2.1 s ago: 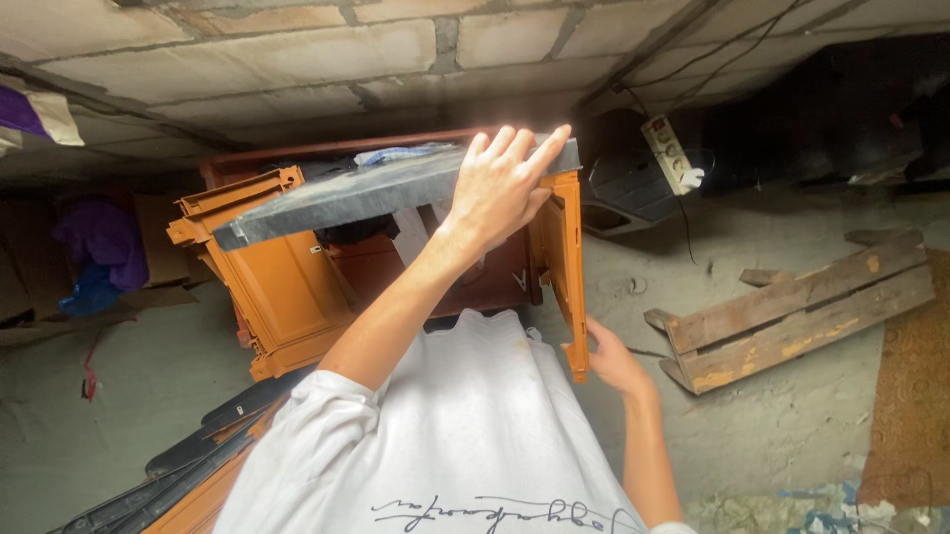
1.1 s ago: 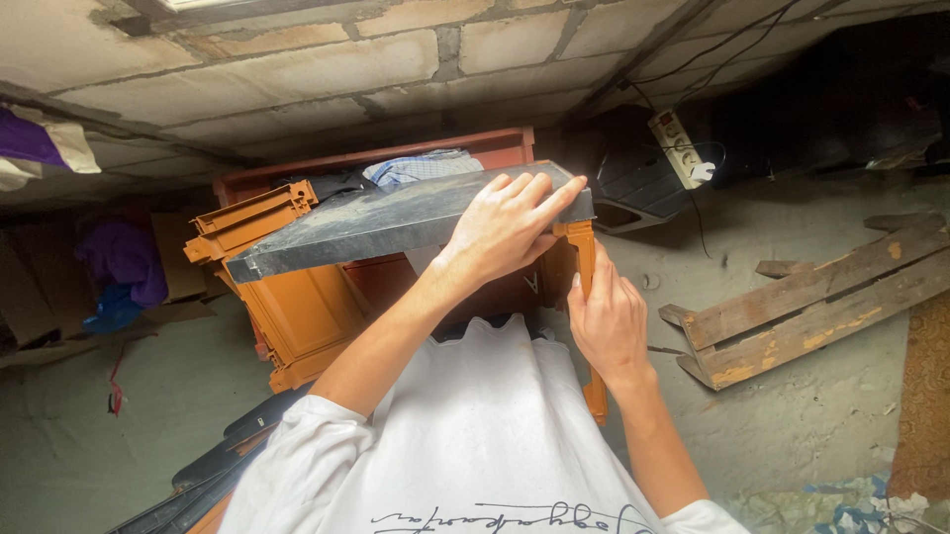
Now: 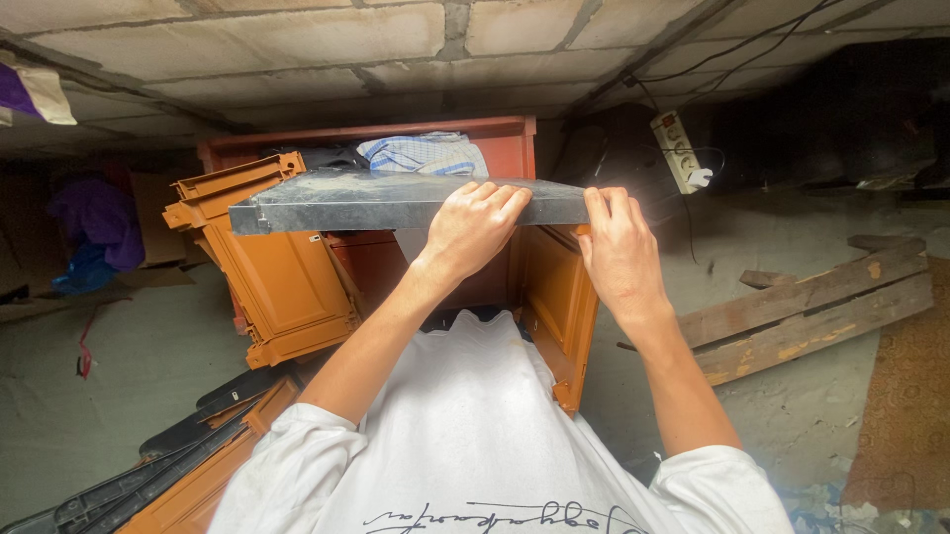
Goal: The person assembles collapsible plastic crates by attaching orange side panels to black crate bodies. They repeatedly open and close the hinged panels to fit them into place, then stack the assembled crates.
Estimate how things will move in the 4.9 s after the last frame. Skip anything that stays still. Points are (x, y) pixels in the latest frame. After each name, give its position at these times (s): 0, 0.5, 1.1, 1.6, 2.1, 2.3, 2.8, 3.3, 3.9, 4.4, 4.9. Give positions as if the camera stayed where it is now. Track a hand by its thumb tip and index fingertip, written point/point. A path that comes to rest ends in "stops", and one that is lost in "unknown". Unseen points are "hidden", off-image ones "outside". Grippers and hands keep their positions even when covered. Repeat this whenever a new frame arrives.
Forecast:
black plastic crate base: (404, 203) (420, 206) (411, 215) (405, 217) (416, 248) (415, 248) (422, 255) (430, 248) (420, 237) stops
orange door panel with keyhole: (560, 304) (571, 308) (567, 311) (568, 311) (597, 327) (597, 323) (601, 319) (605, 315) (593, 297) (607, 281) (591, 282)
left hand: (508, 211)/(518, 195) (534, 235)/(558, 182) (560, 237)/(593, 187) (554, 239)/(594, 184) (568, 244)/(598, 184) (567, 246)/(599, 189) (574, 242)/(606, 191) (581, 231)/(614, 183) (493, 209)/(501, 196) (487, 157)/(493, 142) (488, 164)/(482, 153)
right hand: (583, 238)/(590, 191) (592, 257)/(605, 242) (581, 259)/(596, 243) (576, 254)/(591, 237) (600, 259)/(607, 246) (601, 260)/(608, 244) (607, 255)/(610, 245) (618, 248)/(619, 238) (649, 252)/(628, 237) (615, 366)/(611, 345) (611, 328)/(610, 329)

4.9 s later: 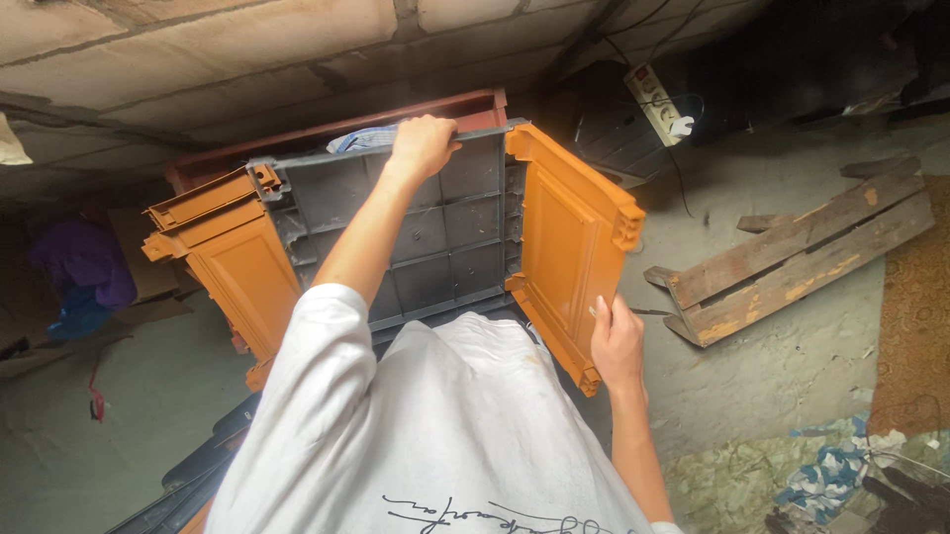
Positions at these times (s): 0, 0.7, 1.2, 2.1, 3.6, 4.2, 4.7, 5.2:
black plastic crate base: (401, 230) (425, 235) (427, 241) (423, 230) (425, 229) (425, 225) (428, 221) (443, 212)
orange door panel with keyhole: (572, 255) (559, 197) (550, 186) (560, 193) (574, 196) (575, 197) (588, 198) (562, 184)
left hand: (456, 149)/(448, 139) (456, 168)/(448, 124) (478, 165)/(501, 118) (515, 115)/(486, 105) (533, 115)/(514, 91) (536, 115)/(510, 94) (542, 115)/(516, 96) (437, 232)/(408, 204)
right hand: (598, 299)/(597, 301) (590, 193)/(589, 194) (573, 184)/(569, 177) (591, 223)/(588, 212) (595, 189)/(594, 189) (598, 198)/(596, 201) (614, 201)/(611, 197) (578, 136)/(579, 145)

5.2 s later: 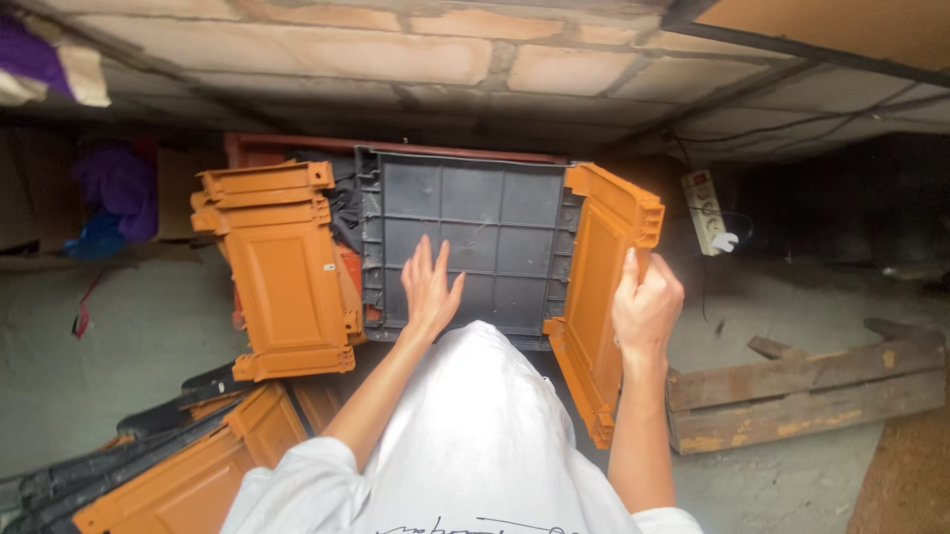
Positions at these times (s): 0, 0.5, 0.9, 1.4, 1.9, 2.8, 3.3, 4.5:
black plastic crate base: (468, 245) (481, 233) (485, 224) (488, 216) stops
orange door panel with keyhole: (601, 289) (623, 245) (634, 210) (637, 189) stops
wide orange side panel: (178, 490) (178, 490) (178, 490) (178, 490) (178, 490) (178, 490) (231, 498) (272, 474)
left hand: (461, 277)/(442, 242) (437, 319)/(416, 289) (405, 342)/(402, 346) (384, 436)/(370, 421) (354, 489)/(336, 479) outside outside outside
right hand: (632, 252)/(629, 258) (610, 248)/(626, 224) (587, 356)/(586, 361) (513, 438)/(493, 424) (454, 462)/(455, 453) outside outside outside

